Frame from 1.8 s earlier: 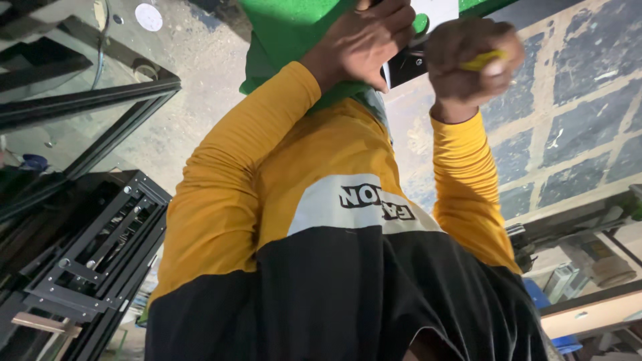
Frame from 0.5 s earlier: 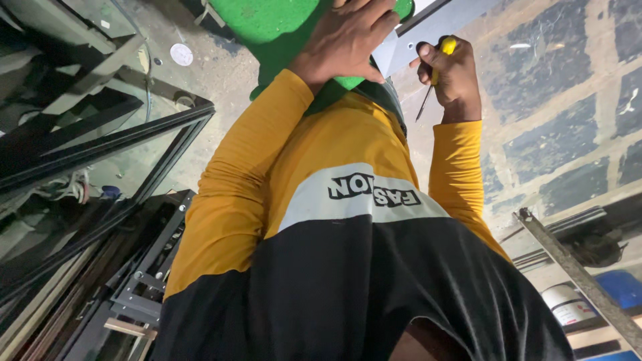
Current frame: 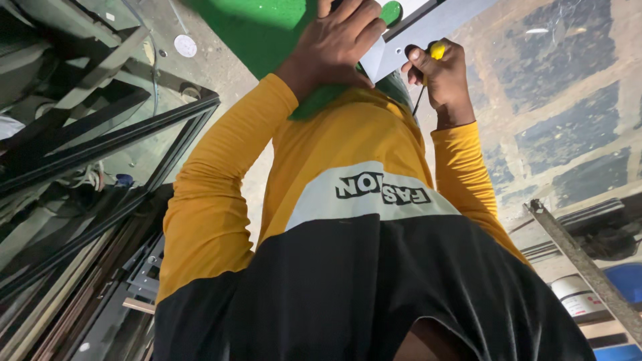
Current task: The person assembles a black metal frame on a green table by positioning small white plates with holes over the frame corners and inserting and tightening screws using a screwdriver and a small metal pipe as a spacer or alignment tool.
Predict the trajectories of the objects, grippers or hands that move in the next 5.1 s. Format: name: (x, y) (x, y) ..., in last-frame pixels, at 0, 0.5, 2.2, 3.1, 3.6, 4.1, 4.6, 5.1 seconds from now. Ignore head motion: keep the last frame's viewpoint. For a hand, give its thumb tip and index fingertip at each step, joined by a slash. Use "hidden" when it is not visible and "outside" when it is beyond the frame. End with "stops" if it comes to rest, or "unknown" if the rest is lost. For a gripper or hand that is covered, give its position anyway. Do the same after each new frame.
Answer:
left hand: (372, 86)/(372, 26) (368, 83)/(375, 29) (365, 87)/(377, 32) (376, 74)/(378, 32) (368, 84)/(379, 33) (362, 87)/(377, 32) (377, 85)/(374, 29) (377, 79)/(383, 27)

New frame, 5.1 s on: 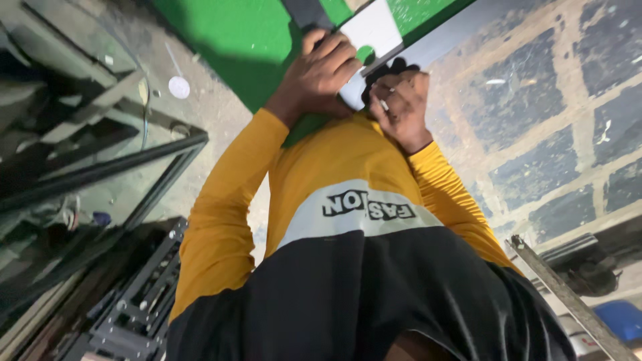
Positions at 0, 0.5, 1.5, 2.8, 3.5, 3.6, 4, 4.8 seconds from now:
shiny metal pipe-shaped driver: hidden hidden (459, 78) (409, 108) (393, 116) (390, 117) (404, 106) (365, 104)
right hand: (372, 96)/(376, 90) outside (453, 80)/(552, 100) (410, 111)/(471, 125) (395, 120)/(447, 137) (390, 122)/(439, 141) (406, 111)/(461, 123) (368, 92)/(393, 92)

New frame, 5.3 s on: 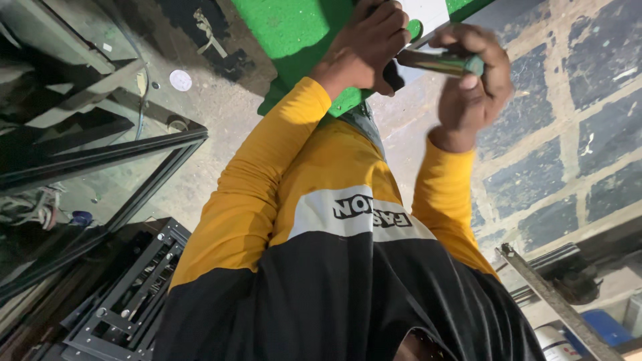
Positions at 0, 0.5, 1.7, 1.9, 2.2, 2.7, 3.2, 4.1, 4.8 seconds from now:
shiny metal pipe-shaped driver: (439, 62) (437, 62) (438, 65) (436, 61) (433, 59) (430, 72) (432, 74) (435, 70) (435, 65)
right hand: (479, 82)/(477, 37) (454, 35)/(460, 27) (453, 65)/(479, 52) (439, 43)/(445, 35) (464, 47)/(487, 16) (460, 68)/(478, 51) (445, 64)/(452, 54) (476, 54)/(475, 47) (474, 69)/(497, 24)

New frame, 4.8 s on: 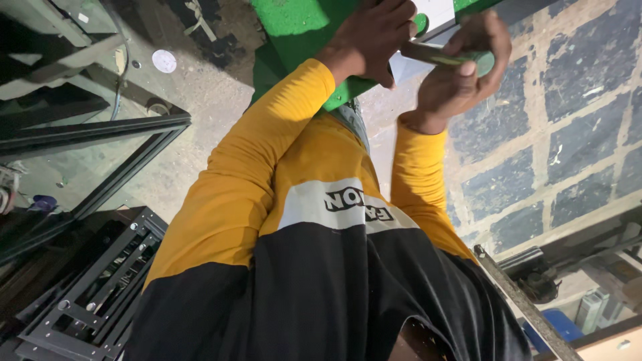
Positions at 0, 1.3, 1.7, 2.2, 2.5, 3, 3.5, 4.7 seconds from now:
shiny metal pipe-shaped driver: (446, 57) (454, 58) (443, 59) (453, 53) (429, 60) (447, 58) (442, 61) (512, 70)
right hand: (485, 63)/(511, 19) (465, 67)/(442, 31) (484, 70)/(503, 20) (467, 52)/(467, 42) (458, 72)/(459, 31) (485, 46)/(475, 42) (467, 40)/(464, 45) (602, 74)/(569, 71)

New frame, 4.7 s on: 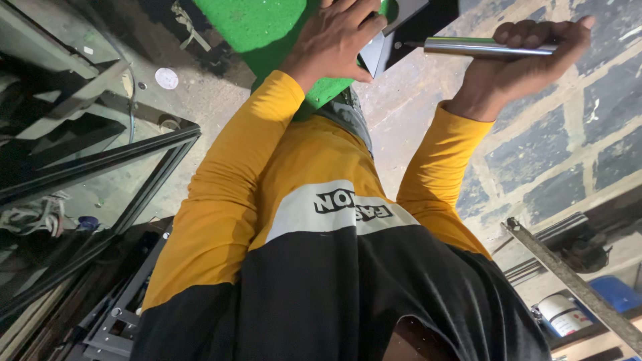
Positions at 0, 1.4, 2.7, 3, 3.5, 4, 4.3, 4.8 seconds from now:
shiny metal pipe-shaped driver: (492, 47) (467, 32) (444, 53) (446, 55) (445, 59) (443, 56) (459, 55) (449, 46)
left hand: (366, 77)/(382, 20) (368, 79)/(380, 26) (369, 76)/(387, 25) (368, 75)/(385, 28) (369, 76)/(391, 31) (367, 74)/(391, 25) (377, 75)/(394, 23) (377, 70)/(400, 19)
right hand: (591, 39)/(555, 40) (539, 1)/outside (473, 58)/(490, 30) (468, 28)/(475, 38) (475, 57)/(486, 39) (471, 27)/(486, 26) (465, 59)/(478, 30) (465, 16)/(487, 14)

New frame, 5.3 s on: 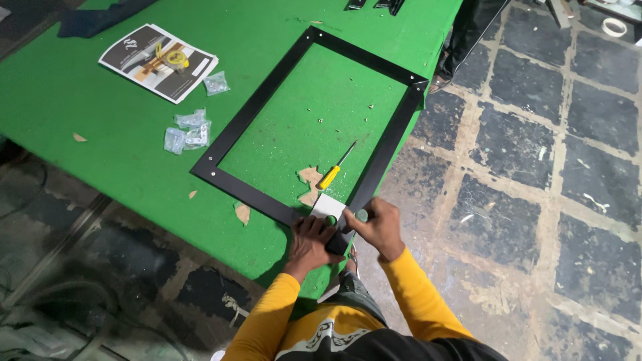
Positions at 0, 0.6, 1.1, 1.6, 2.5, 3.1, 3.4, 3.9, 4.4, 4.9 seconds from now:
right hand: (350, 214)/(367, 214) (355, 223)/(348, 208) (352, 217)/(354, 215) (357, 224)/(345, 212) (348, 210)/(348, 205) (344, 210)/(343, 206) (357, 223)/(347, 218) (350, 218)/(349, 216) (342, 211)/(343, 207) (350, 210)/(347, 212)

